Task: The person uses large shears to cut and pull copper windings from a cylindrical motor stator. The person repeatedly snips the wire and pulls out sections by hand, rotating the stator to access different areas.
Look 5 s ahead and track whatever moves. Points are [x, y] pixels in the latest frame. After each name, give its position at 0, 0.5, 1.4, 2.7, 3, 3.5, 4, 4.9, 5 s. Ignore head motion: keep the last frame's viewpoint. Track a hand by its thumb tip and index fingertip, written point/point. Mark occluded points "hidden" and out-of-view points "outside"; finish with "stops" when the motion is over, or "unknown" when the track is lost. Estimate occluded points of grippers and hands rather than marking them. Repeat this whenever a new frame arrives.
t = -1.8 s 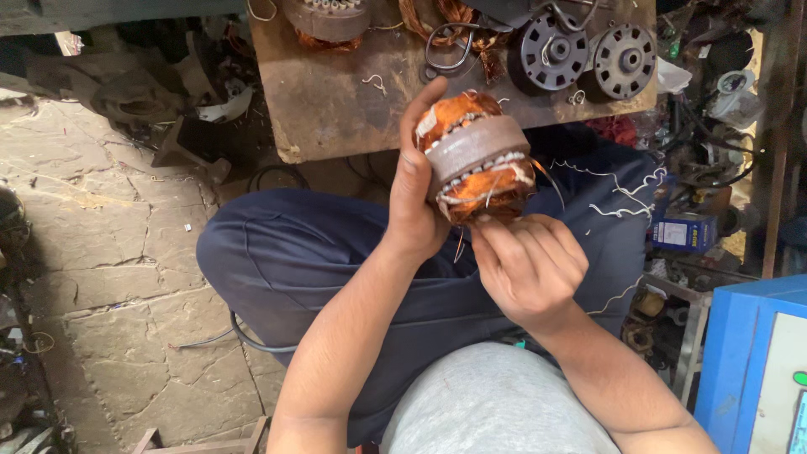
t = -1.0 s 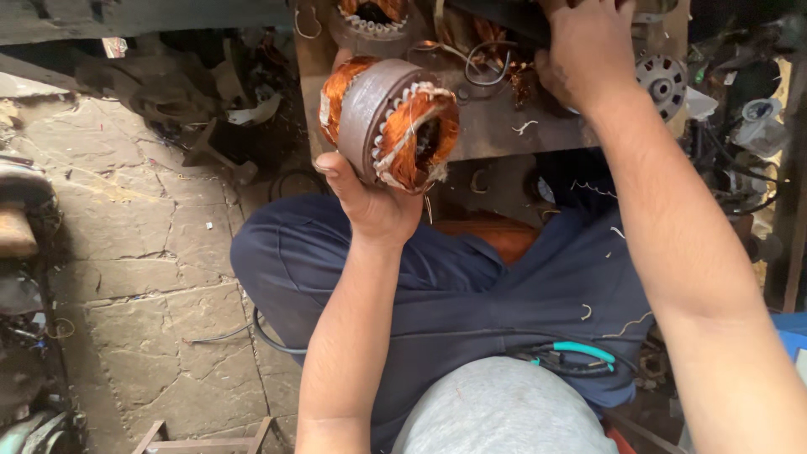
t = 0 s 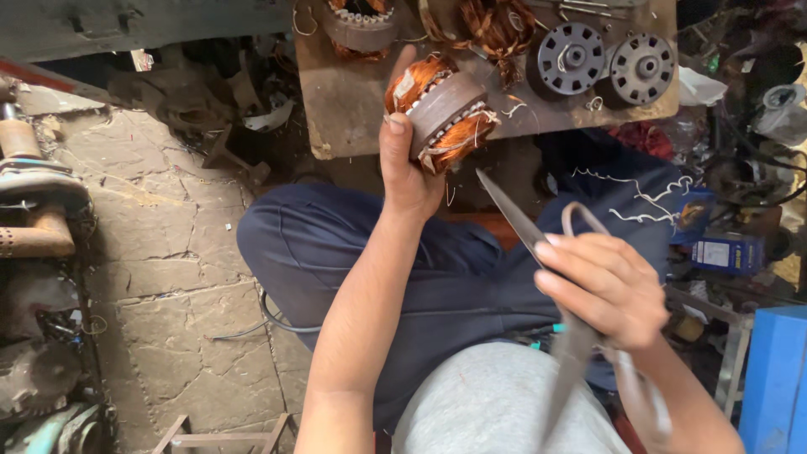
copper-wound motor stator: [441, 111] [452, 124] [444, 125] [455, 131] [455, 133] [456, 126] [500, 164] [471, 175] [468, 177]
large metal shears: [583, 322] [529, 286] [526, 283] [586, 269] [601, 265] [650, 187] [609, 132] [742, 160] [740, 195]
left hand: [393, 122]/[409, 61] [404, 112]/[432, 70] [388, 111]/[426, 76] [397, 120]/[440, 96] [395, 121]/[446, 105] [381, 114]/[457, 97] [435, 134]/[457, 93] [458, 169]/[460, 139] [467, 170]/[464, 139]
right hand: [544, 284]/[546, 267] [513, 270]/[490, 245] [503, 265]/[487, 245] [526, 241]/[532, 227] [529, 235]/[530, 224] [574, 196]/[636, 152] [508, 135]/[540, 103] [686, 179]/[702, 168] [696, 218]/[705, 210]

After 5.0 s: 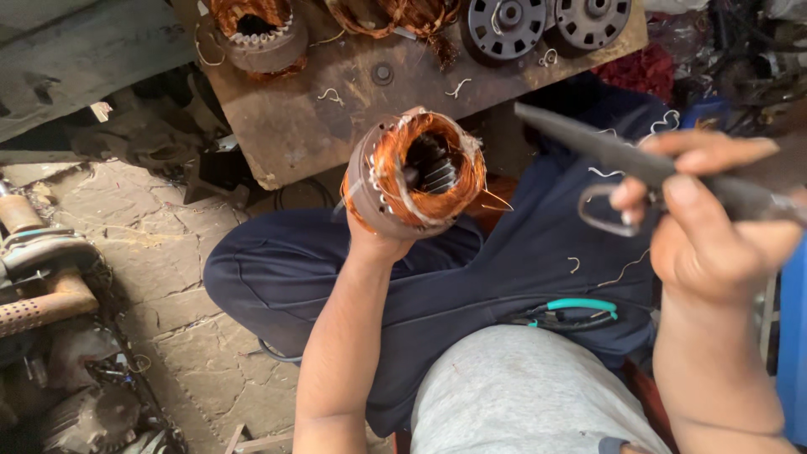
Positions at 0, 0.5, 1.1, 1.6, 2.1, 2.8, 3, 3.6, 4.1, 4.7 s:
copper-wound motor stator: [414, 173] [460, 197] [462, 186] [451, 183] [448, 180] [452, 171] [451, 171] [448, 190] stops
large metal shears: [700, 183] [717, 276] [703, 289] [688, 246] [685, 240] [680, 220] [664, 229] [685, 198] [678, 188] [713, 172]
left hand: [406, 170]/[402, 129] [470, 196]/[456, 134] [473, 187]/[452, 130] [464, 189]/[449, 131] [461, 186]/[449, 131] [450, 177]/[436, 128] [451, 171]/[435, 126] [465, 195]/[454, 143] [467, 219]/[461, 153] [461, 220]/[458, 147]
right hand: [680, 182]/[692, 170] [693, 258]/[708, 247] [620, 238]/[630, 231] [607, 236]/[601, 212] [653, 240]/[619, 217] [590, 196]/[597, 183] [576, 199]/[591, 178] [655, 205]/[611, 191] [675, 191]/[619, 185] [682, 192]/[645, 175]

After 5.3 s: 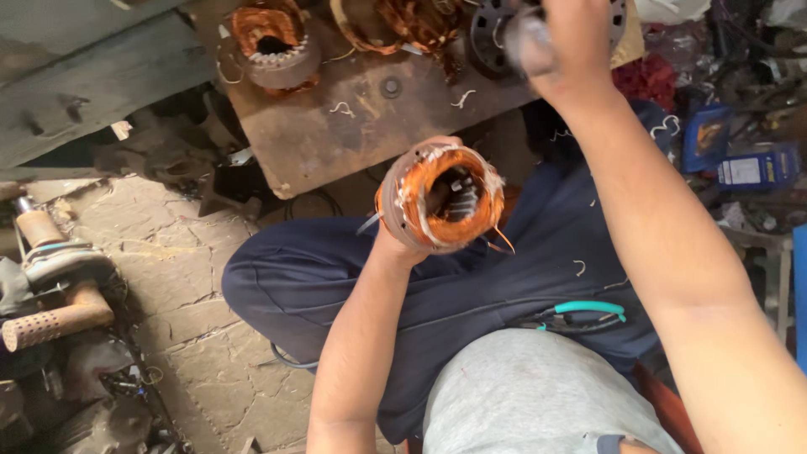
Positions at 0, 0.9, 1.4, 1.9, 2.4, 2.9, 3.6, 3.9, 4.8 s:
copper-wound motor stator: [440, 197] [472, 196] [462, 181] [454, 197] [461, 172] [474, 186] [457, 167] [449, 174] [464, 204]
large metal shears: [532, 38] [438, 7] [438, 7] [438, 7] [438, 7] [438, 7] [438, 7] [438, 7] [434, 19]
small white insulation strip: hidden hidden [575, 47] [463, 48] stops
left hand: [447, 188]/[453, 146] [487, 197]/[480, 137] [460, 184]/[466, 130] [488, 226]/[477, 175] [457, 171]/[405, 120] [479, 167]/[466, 125] [461, 156]/[447, 113] [472, 182]/[436, 121] [484, 215]/[469, 145]
right hand: [530, 3]/[535, 4] [530, 194]/[538, 196] [608, 73]/[617, 48] [467, 263]/[479, 202] [432, 239]/[466, 185] [522, 172]/[544, 138] [486, 119]/[498, 119] [537, 60]/[533, 65] [477, 7]/outside

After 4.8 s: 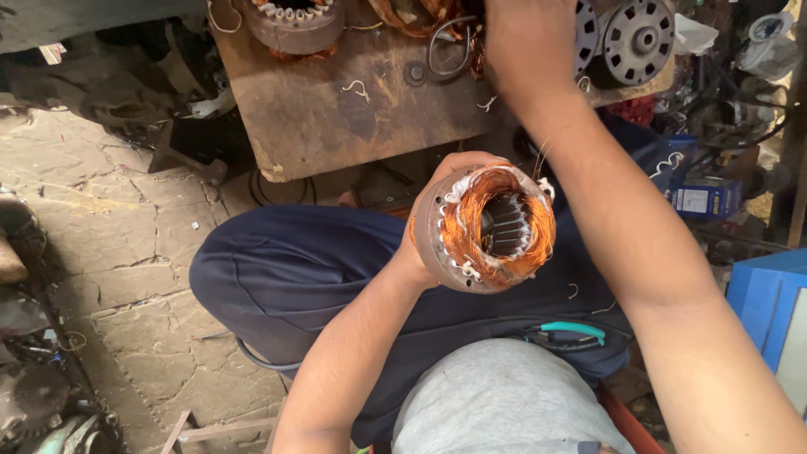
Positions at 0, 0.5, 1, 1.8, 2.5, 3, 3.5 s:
copper-wound motor stator: [483, 228] [475, 244] [470, 243] [499, 240] [512, 232] [506, 248] [507, 255]
large metal shears: [464, 23] [453, 12] [580, 57] [758, 376] [780, 416] outside [783, 291]
left hand: [505, 244]/[495, 169] [491, 212]/[492, 187] [491, 235]/[487, 186] [519, 241]/[510, 182] [522, 253]/[519, 174] [520, 268]/[525, 188] [512, 279]/[532, 202]
right hand: [507, 19]/[495, 6] [502, 12]/outside [650, 17]/outside [712, 347]/[709, 313] [704, 343]/[705, 315] [717, 332]/[702, 310] [725, 276]/[692, 271]

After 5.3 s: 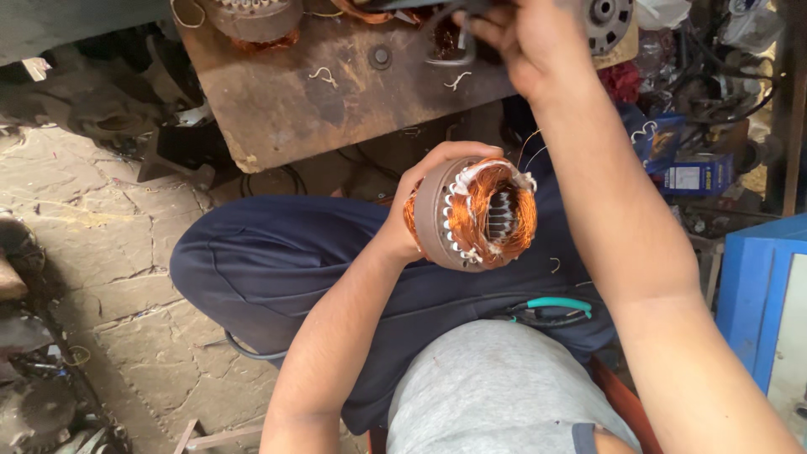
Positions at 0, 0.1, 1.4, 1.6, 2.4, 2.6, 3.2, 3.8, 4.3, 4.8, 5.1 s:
copper-wound motor stator: [472, 213] [467, 205] [477, 182] [479, 185] [422, 134] [434, 137] [472, 101] [335, 97] [286, 81] [299, 78] [315, 79]
left hand: [486, 234]/[490, 156] [484, 204]/[486, 147] [490, 196]/[468, 125] [487, 188]/[467, 131] [417, 135]/[392, 104] [425, 136]/[405, 96] [371, 166]/[409, 75] [305, 152]/[322, 63] [239, 137]/[280, 56] [245, 130]/[287, 53] [268, 128]/[304, 57]

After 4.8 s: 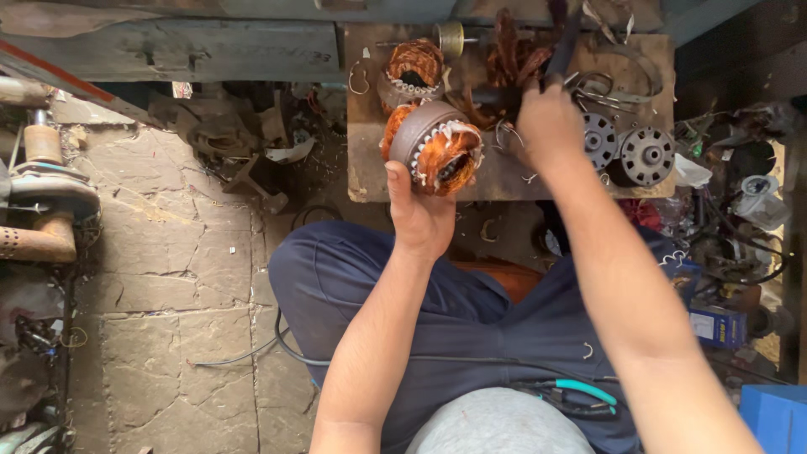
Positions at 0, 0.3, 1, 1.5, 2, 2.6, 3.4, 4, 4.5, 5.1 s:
copper-wound motor stator: [432, 148] [440, 151] [444, 156] [442, 153] [445, 155] [436, 159] [440, 162] [419, 158] [404, 161] [404, 165]
large metal shears: [542, 91] [552, 110] [649, 66] [703, 149] outside [551, 294] [592, 320] [537, 306] [517, 315] [516, 319]
left hand: [389, 170]/[423, 131] [401, 173]/[431, 136] [408, 170]/[435, 138] [403, 169]/[428, 139] [403, 171]/[436, 136] [394, 193]/[396, 114] [388, 184]/[416, 103] [346, 157]/[429, 108] [348, 161]/[436, 108] [349, 169]/[437, 117]
right hand: [523, 134]/[536, 89] [530, 139]/[548, 97] [622, 86]/[624, 70] [642, 145]/[609, 100] [788, 233]/[798, 198] [542, 310]/[560, 235] [549, 303]/[580, 299] [521, 308]/[506, 276] [502, 325]/[481, 290] [496, 333]/[471, 299]

